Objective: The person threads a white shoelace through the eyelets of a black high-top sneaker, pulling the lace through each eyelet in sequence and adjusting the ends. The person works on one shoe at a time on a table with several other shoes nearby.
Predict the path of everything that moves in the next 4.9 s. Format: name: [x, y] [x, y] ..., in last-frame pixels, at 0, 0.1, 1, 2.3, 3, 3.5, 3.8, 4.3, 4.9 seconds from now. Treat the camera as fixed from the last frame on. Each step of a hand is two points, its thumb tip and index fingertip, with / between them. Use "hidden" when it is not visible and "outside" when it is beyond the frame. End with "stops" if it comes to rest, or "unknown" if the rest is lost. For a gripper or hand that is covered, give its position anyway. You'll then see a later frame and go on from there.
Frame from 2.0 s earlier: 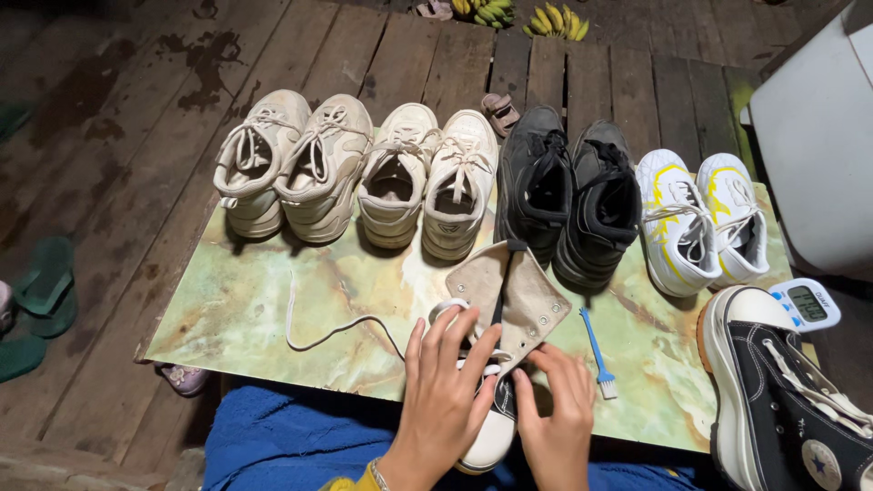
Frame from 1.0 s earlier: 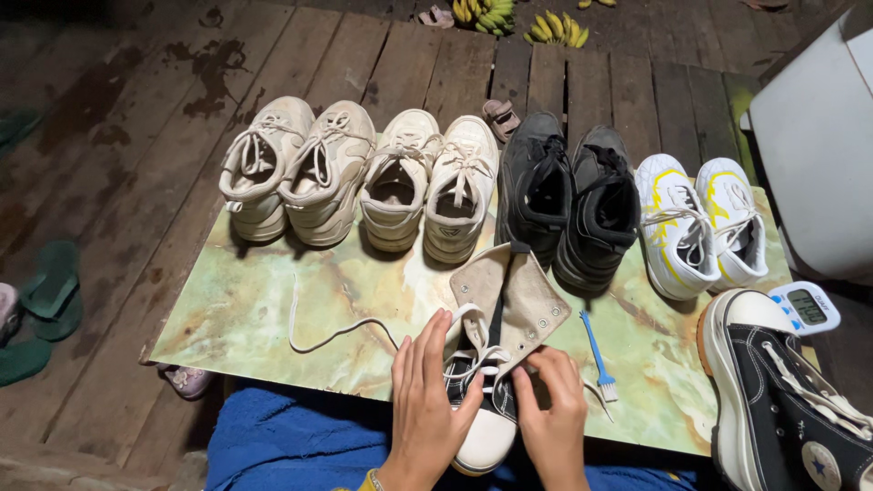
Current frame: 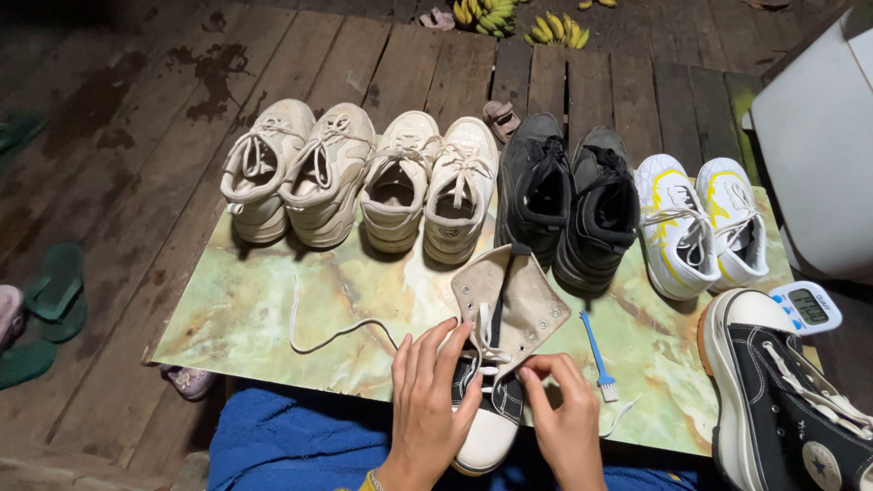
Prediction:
black high-top sneaker: [499, 355] [498, 356] [504, 357] [509, 358] [503, 359] [501, 359] [501, 359] [488, 347] [477, 370]
white shoelace: [487, 359] [487, 360] [497, 360] [504, 358] [501, 359] [499, 363] [504, 363] [506, 363] [459, 369]
left hand: [477, 378]/[462, 323] [475, 380]/[464, 327] [492, 364]/[490, 306] [499, 353]/[493, 340] [496, 355]/[497, 324] [487, 365]/[488, 344] [486, 368]/[493, 345] [486, 366]/[486, 355] [450, 356]/[453, 344]
right hand: [527, 372]/[532, 367] [541, 373]/[546, 368] [549, 406]/[557, 410] [530, 393]/[538, 393] [518, 376]/[525, 370] [549, 382]/[555, 377] [551, 377]/[558, 370] [545, 376]/[552, 369] [531, 386]/[537, 385]

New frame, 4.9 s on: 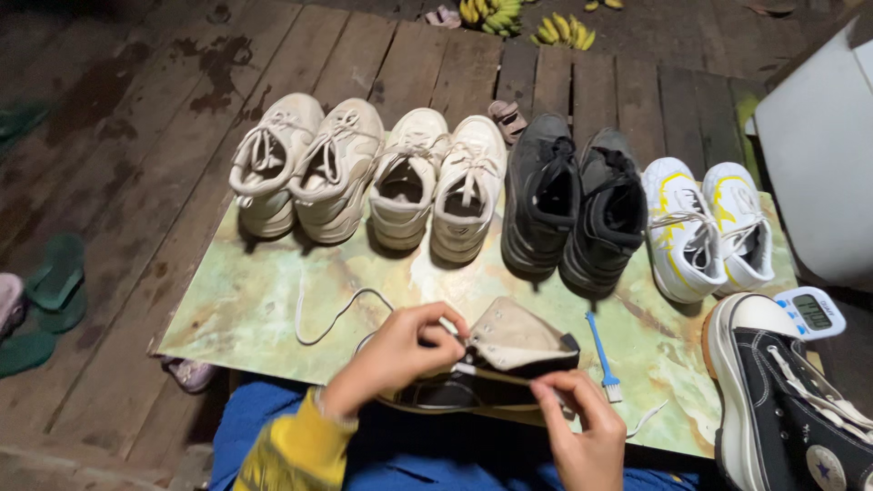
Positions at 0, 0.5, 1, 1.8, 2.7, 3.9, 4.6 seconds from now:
black high-top sneaker: [484, 368] [479, 349] [489, 361] [478, 365] [476, 362] [476, 362] [498, 365]
white shoelace: [467, 367] [454, 343] [473, 370] [456, 370] [447, 363] [449, 373] [511, 424]
left hand: [458, 354]/[461, 343] [451, 321]/[464, 314] [467, 354]/[457, 341] [421, 374]/[421, 379] [479, 465]/[468, 453] [456, 467]/[446, 457] [495, 389]/[495, 370]
right hand: [539, 386]/[545, 384] [537, 323]/[543, 323] [542, 372]/[542, 370] [563, 416]/[564, 408] [529, 461]/[529, 451] [576, 414]/[583, 402] [528, 429]/[525, 417]

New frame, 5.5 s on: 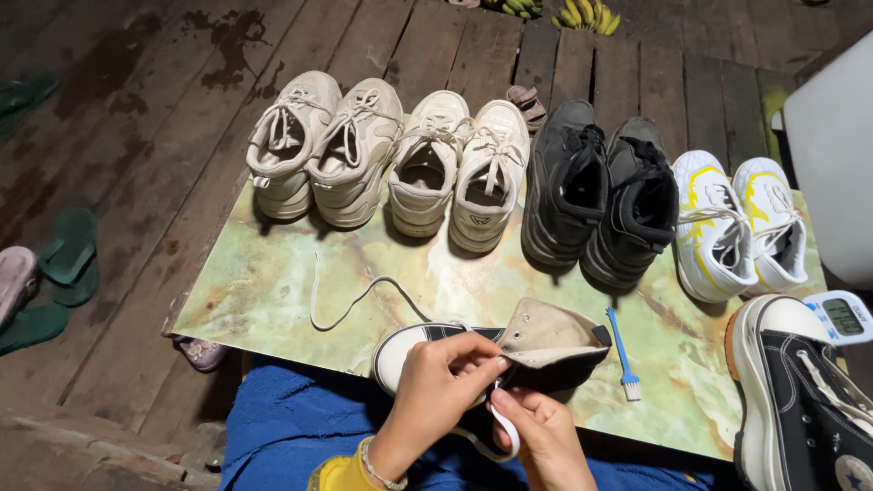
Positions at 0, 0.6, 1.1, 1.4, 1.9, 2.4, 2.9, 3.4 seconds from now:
black high-top sneaker: [511, 355] [511, 353] [504, 352] [496, 352] [496, 352] [508, 351] [508, 353] [494, 350]
white shoelace: [491, 409] [499, 406] [479, 383] [475, 360] [471, 350] [487, 377] [483, 387] [481, 354]
left hand: [502, 362]/[498, 356] [486, 375]/[494, 366] [482, 348]/[489, 343] [455, 302]/[458, 294] [331, 216]/[326, 210] [474, 370]/[490, 349] [491, 376]/[484, 364] [442, 237]/[448, 254]
right hand: [502, 395]/[497, 411] [506, 388]/[497, 385] [496, 401]/[484, 386] [497, 396]/[485, 394] [514, 396]/[491, 399] [521, 401]/[502, 389] [525, 404]/[508, 396] [502, 404]/[493, 385]

